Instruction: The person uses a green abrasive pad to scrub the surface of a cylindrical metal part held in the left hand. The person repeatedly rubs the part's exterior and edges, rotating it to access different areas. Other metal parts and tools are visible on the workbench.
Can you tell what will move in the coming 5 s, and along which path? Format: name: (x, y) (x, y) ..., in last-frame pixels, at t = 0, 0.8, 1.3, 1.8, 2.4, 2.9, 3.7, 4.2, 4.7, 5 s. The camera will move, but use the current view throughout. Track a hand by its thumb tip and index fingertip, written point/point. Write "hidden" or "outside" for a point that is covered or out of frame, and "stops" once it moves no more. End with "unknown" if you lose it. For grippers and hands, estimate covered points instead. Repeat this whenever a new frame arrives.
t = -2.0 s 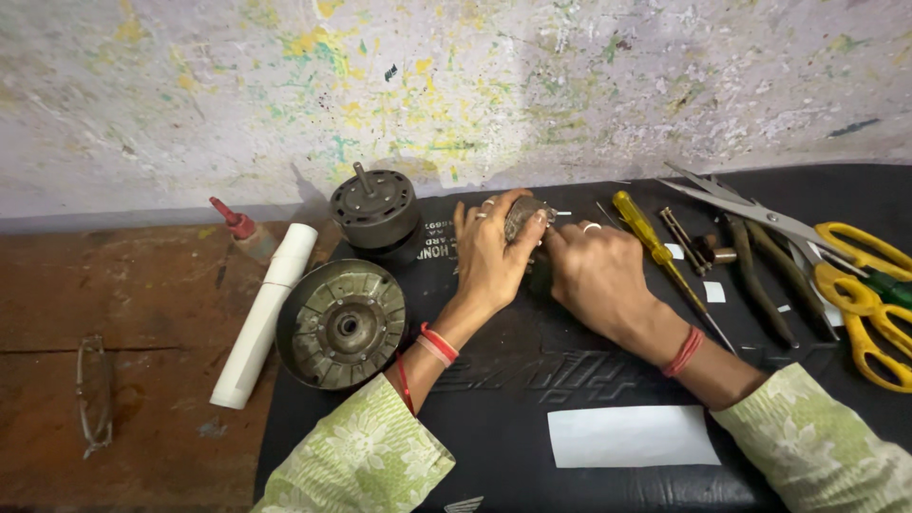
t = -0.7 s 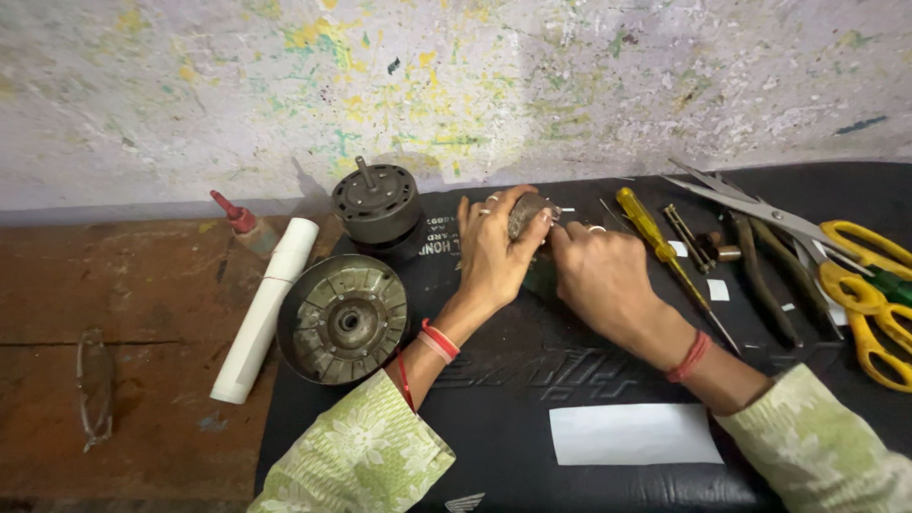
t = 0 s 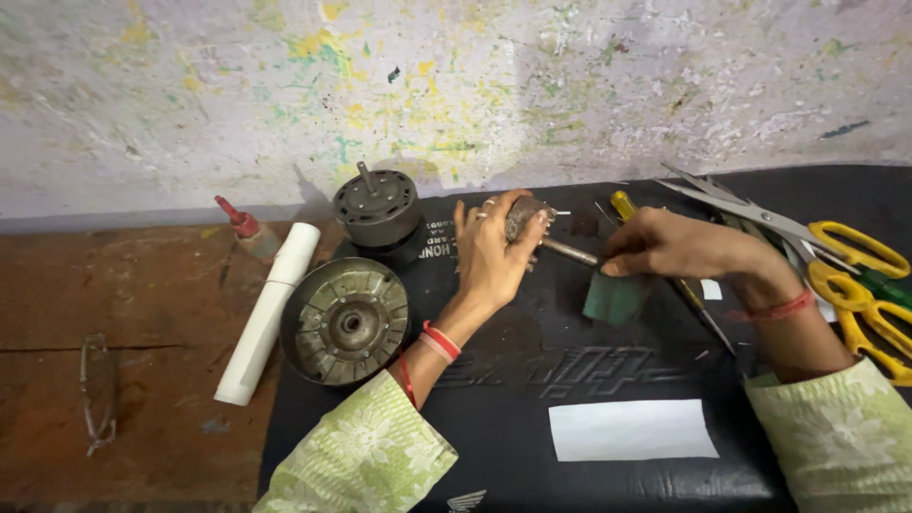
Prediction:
green abrasive pad: (614, 296) (550, 277) (541, 278) (563, 282) (547, 283) (544, 281) stops
right hand: (606, 271)/(602, 257) (553, 240)/(551, 257) (556, 255)/(559, 247) (563, 258)/(567, 241) (551, 264)/(563, 228) (554, 253)/(566, 224) (547, 244)/(550, 233) (563, 258)/(557, 244) (549, 239)/(555, 237) (547, 250)/(559, 248)

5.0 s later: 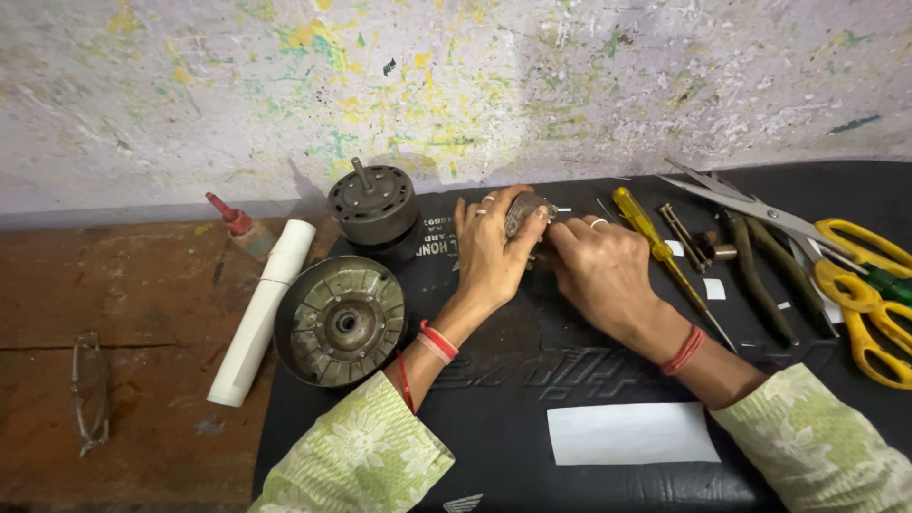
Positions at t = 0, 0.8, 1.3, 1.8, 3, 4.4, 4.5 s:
green abrasive pad: (543, 274) (616, 226) (549, 275) (603, 302) (583, 289) (549, 287) (542, 280)
right hand: (547, 249)/(559, 247) (619, 197)/(607, 211) (554, 249)/(558, 227) (596, 278)/(607, 256) (581, 266)/(593, 269) (544, 265)/(556, 252) (543, 255)/(550, 239)

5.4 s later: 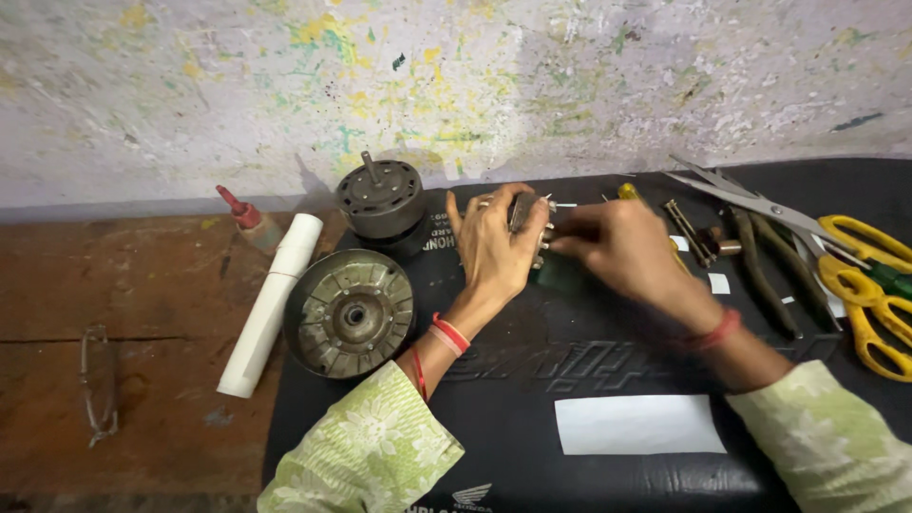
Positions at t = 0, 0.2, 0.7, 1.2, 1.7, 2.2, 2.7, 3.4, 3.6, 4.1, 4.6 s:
green abrasive pad: (561, 271) (602, 279) (555, 275) (554, 270) (556, 274) (547, 272) (549, 274) (559, 276) (569, 273) (556, 280) (561, 272)
left hand: (545, 203)/(532, 197) (546, 203)/(536, 196) (548, 208)/(537, 196) (542, 202)/(534, 193) (524, 199)/(528, 193) (525, 199)/(533, 197) (521, 195)/(534, 192) (523, 199)/(534, 195) (526, 200)/(534, 196) (539, 213)/(527, 201) (553, 208)/(541, 191)
right hand: (565, 248)/(567, 231) (591, 254)/(593, 246) (555, 252)/(565, 227) (554, 245)/(563, 221) (558, 249)/(569, 225) (554, 246)/(557, 240) (552, 257)/(566, 246) (561, 259)/(570, 227) (569, 258)/(577, 224) (555, 255)/(563, 236) (564, 246)/(567, 229)

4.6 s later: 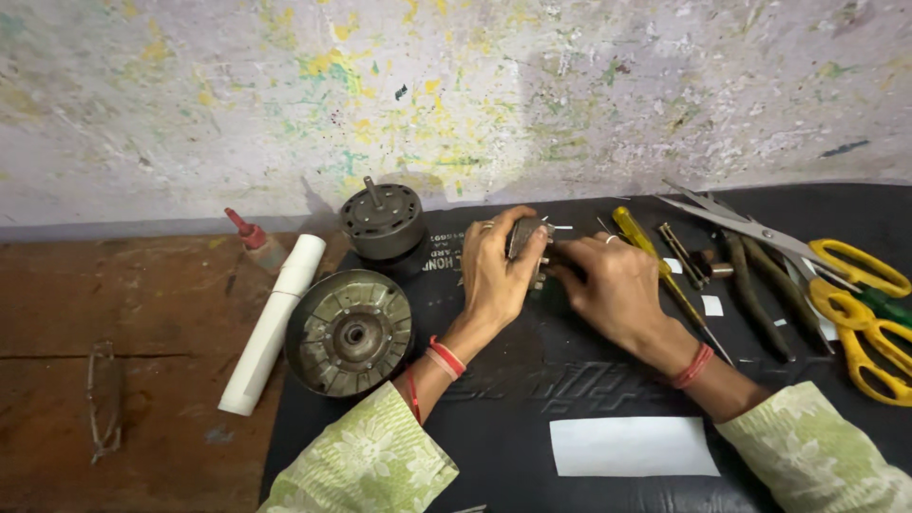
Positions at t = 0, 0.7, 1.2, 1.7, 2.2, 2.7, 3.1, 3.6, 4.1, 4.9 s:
left hand: (544, 233)/(532, 217) (525, 229)/(528, 219) stops

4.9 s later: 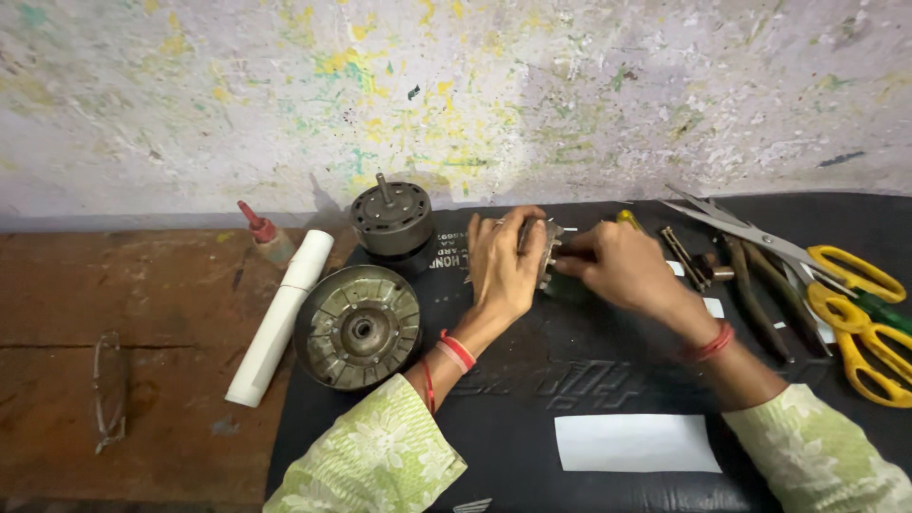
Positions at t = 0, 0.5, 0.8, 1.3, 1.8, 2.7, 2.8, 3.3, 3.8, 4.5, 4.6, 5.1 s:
green abrasive pad: (567, 288) (570, 290) (617, 297) (573, 291) (567, 290) (608, 297) (630, 300) (598, 295) (566, 291) (560, 285) (571, 291) (587, 300)
right hand: (564, 266)/(568, 254) (561, 264)/(563, 255) (605, 274)/(611, 271) (565, 265)/(566, 254) (561, 266)/(565, 256) (597, 276)/(607, 273) (614, 281)/(616, 278) (591, 274)/(593, 269) (559, 273)/(566, 259) (560, 267)/(565, 258) (555, 262)/(560, 265) (586, 281)/(586, 266)

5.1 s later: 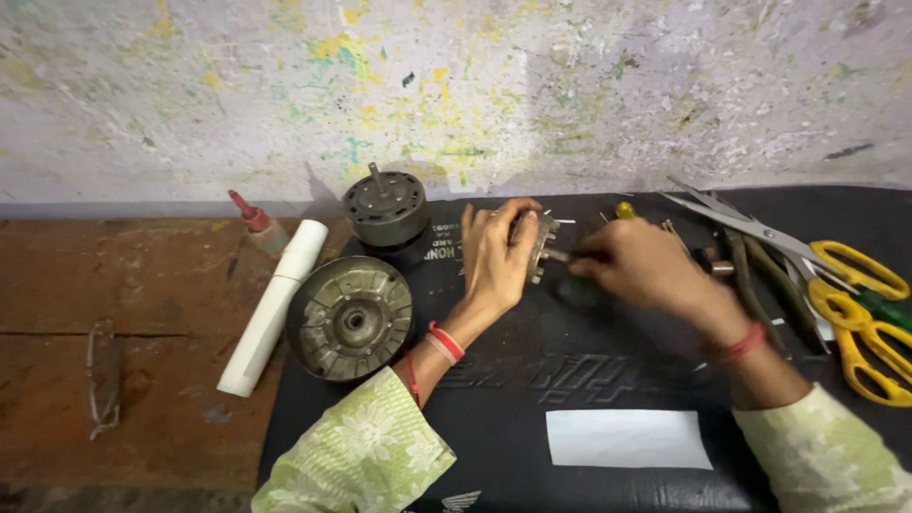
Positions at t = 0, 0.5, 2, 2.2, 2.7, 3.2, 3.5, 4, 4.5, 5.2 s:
green abrasive pad: (581, 291) (560, 279) (594, 265) (595, 264) (571, 285) (567, 284) (554, 280) (550, 278) (558, 287) (549, 276)
right hand: (581, 271)/(581, 256) (561, 260)/(567, 249) (580, 261)/(583, 245) (579, 270)/(585, 248) (565, 267)/(572, 252) (546, 258)/(551, 257) (558, 268)/(565, 263) (555, 271)/(567, 263) (552, 258)/(560, 247) (555, 268)/(567, 264)

